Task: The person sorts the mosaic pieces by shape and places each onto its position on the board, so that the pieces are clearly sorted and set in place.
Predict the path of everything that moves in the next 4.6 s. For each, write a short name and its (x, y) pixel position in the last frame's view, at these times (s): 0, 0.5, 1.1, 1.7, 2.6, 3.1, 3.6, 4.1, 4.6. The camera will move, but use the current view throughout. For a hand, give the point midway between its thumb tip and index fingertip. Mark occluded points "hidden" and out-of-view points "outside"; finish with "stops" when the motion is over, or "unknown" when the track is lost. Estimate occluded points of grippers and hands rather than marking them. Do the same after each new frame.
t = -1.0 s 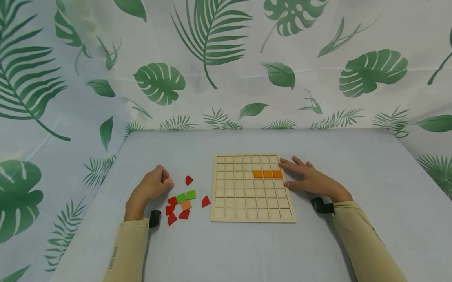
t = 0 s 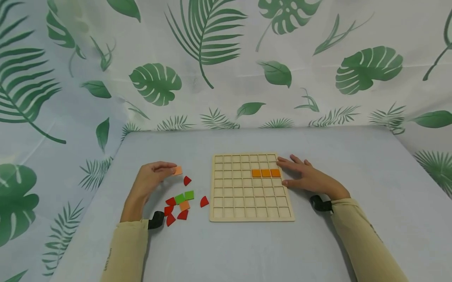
light orange square tile: (178, 171) (190, 165) (207, 158) (220, 154) (239, 163) (244, 169) (247, 172) stops
left hand: (184, 167) (196, 162) (213, 154) (226, 150) (245, 159) (250, 164) (254, 168) stops

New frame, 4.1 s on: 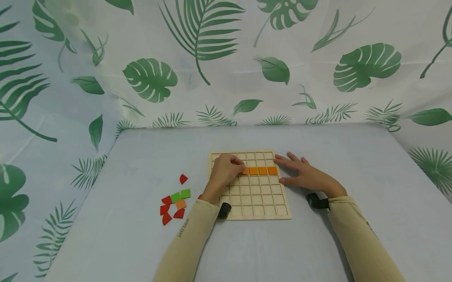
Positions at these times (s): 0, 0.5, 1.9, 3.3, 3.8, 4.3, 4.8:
light orange square tile: (181, 204) (181, 204) (181, 204) (181, 204) (186, 202) (186, 200) (187, 198)
left hand: (252, 167) (251, 166) (228, 165) (190, 195) (195, 201) (196, 201) (196, 194)

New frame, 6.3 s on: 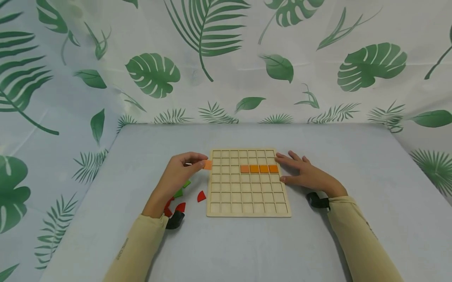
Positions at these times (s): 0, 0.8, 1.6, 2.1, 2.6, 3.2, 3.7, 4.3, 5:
light orange square tile: (208, 164) (218, 149) (231, 157) (235, 162) (235, 166) stops
left hand: (214, 161) (224, 147) (236, 155) (241, 160) (241, 163) (242, 165) (242, 164) (233, 154) (213, 157)

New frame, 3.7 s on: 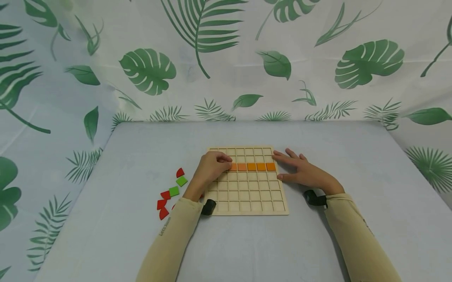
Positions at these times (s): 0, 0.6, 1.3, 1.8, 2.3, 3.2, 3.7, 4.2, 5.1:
green square tile: (182, 181) (182, 181) (182, 181) (182, 181) (182, 181) (178, 178) (175, 172) (174, 170) (175, 167)
left hand: (240, 162) (230, 153) (210, 155) (197, 162) (187, 176) (185, 179) (181, 171) (181, 167) (182, 165)

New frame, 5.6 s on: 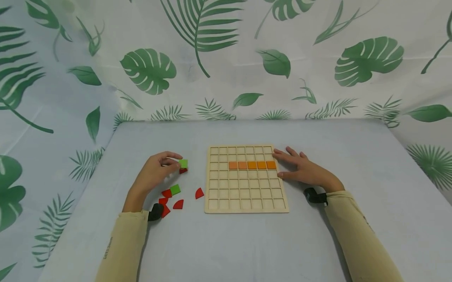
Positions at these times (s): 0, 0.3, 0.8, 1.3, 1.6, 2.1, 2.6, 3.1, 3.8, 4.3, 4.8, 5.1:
green square tile: (184, 164) (188, 159) (194, 152) (201, 145) (208, 148) (216, 152) (220, 156) (222, 159) (223, 163) stops
left hand: (189, 161) (193, 157) (200, 150) (206, 144) (213, 147) (221, 150) (225, 154) (227, 158) (230, 161) stops

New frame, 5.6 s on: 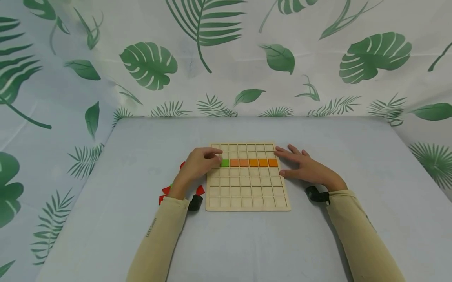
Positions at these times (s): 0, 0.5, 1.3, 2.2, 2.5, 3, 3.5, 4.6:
green square tile: (175, 187) (175, 187) (175, 187) (174, 185) (174, 182) (171, 179) (169, 177) (180, 161)
left hand: (230, 156) (224, 150) (202, 161) (185, 185) (184, 183) (180, 177) (176, 173) (186, 157)

